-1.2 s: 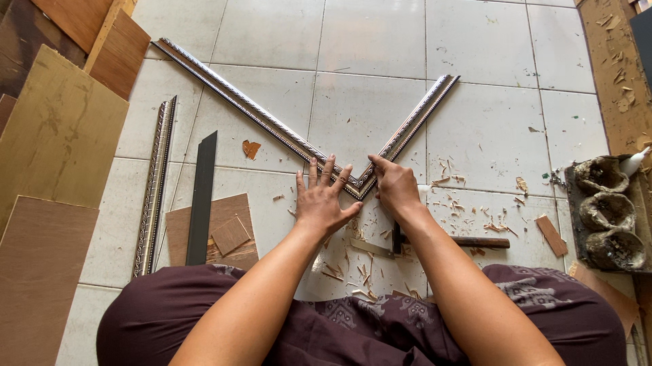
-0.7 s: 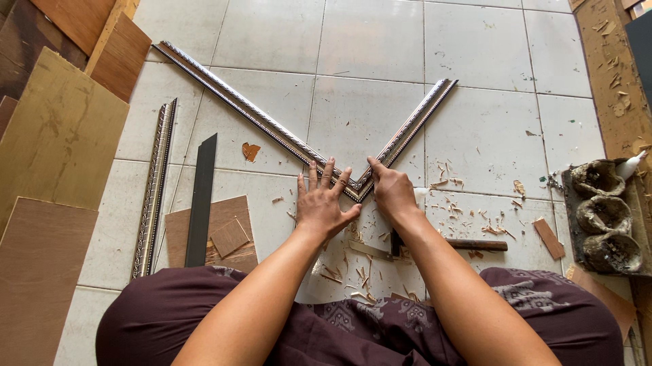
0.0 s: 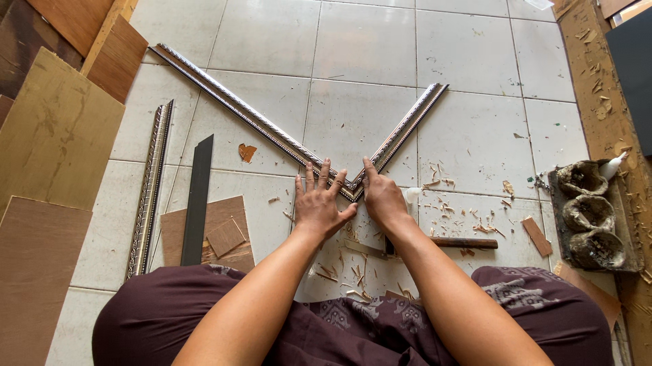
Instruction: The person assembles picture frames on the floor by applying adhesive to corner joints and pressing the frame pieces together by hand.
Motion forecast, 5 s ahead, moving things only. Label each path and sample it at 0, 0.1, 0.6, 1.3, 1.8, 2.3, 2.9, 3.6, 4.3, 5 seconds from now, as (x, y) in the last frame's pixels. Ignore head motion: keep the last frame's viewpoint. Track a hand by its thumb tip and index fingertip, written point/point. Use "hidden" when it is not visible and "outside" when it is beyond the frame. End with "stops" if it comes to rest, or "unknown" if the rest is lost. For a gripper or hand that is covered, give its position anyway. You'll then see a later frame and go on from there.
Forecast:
small white glue bottle: (411, 195) (411, 195) (426, 193) (379, 203) (371, 211) (363, 218) (362, 218) (361, 217) (362, 216) (414, 180)
left hand: (355, 207)/(344, 173) (355, 207)/(344, 173) (353, 208)/(343, 173) (354, 208)/(344, 172) (353, 208)/(344, 173) (343, 202)/(343, 175) stops
right hand: (367, 181)/(367, 158) (368, 183)/(372, 158) (418, 187)/(424, 179) (374, 210)/(377, 201) (368, 220)/(375, 217) (362, 226)/(371, 226) (359, 226)/(370, 226) (357, 224)/(366, 226) (360, 225)/(370, 224) (401, 197)/(410, 190)

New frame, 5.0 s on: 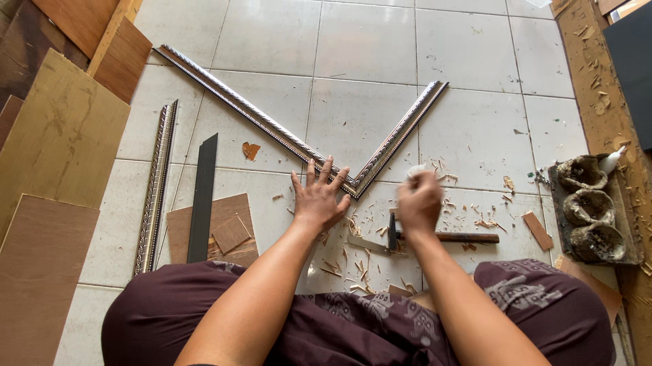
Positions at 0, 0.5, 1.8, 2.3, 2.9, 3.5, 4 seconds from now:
L-shaped silver picture frame section: (295, 146) (295, 146) (298, 154) (305, 155) (294, 132) (314, 117) (329, 116)
left hand: (345, 195)/(346, 170) (345, 196)/(346, 170) (356, 206)/(351, 179) (336, 169)/(315, 167) (336, 173)/(325, 160) (341, 156)/(332, 139) (343, 164)/(322, 119)
right hand: (403, 191)/(412, 183) (362, 203)/(366, 199) (379, 185)/(378, 187) (378, 169)/(376, 177) (368, 176)/(370, 173) (365, 175)/(371, 165) (364, 172)/(377, 167)

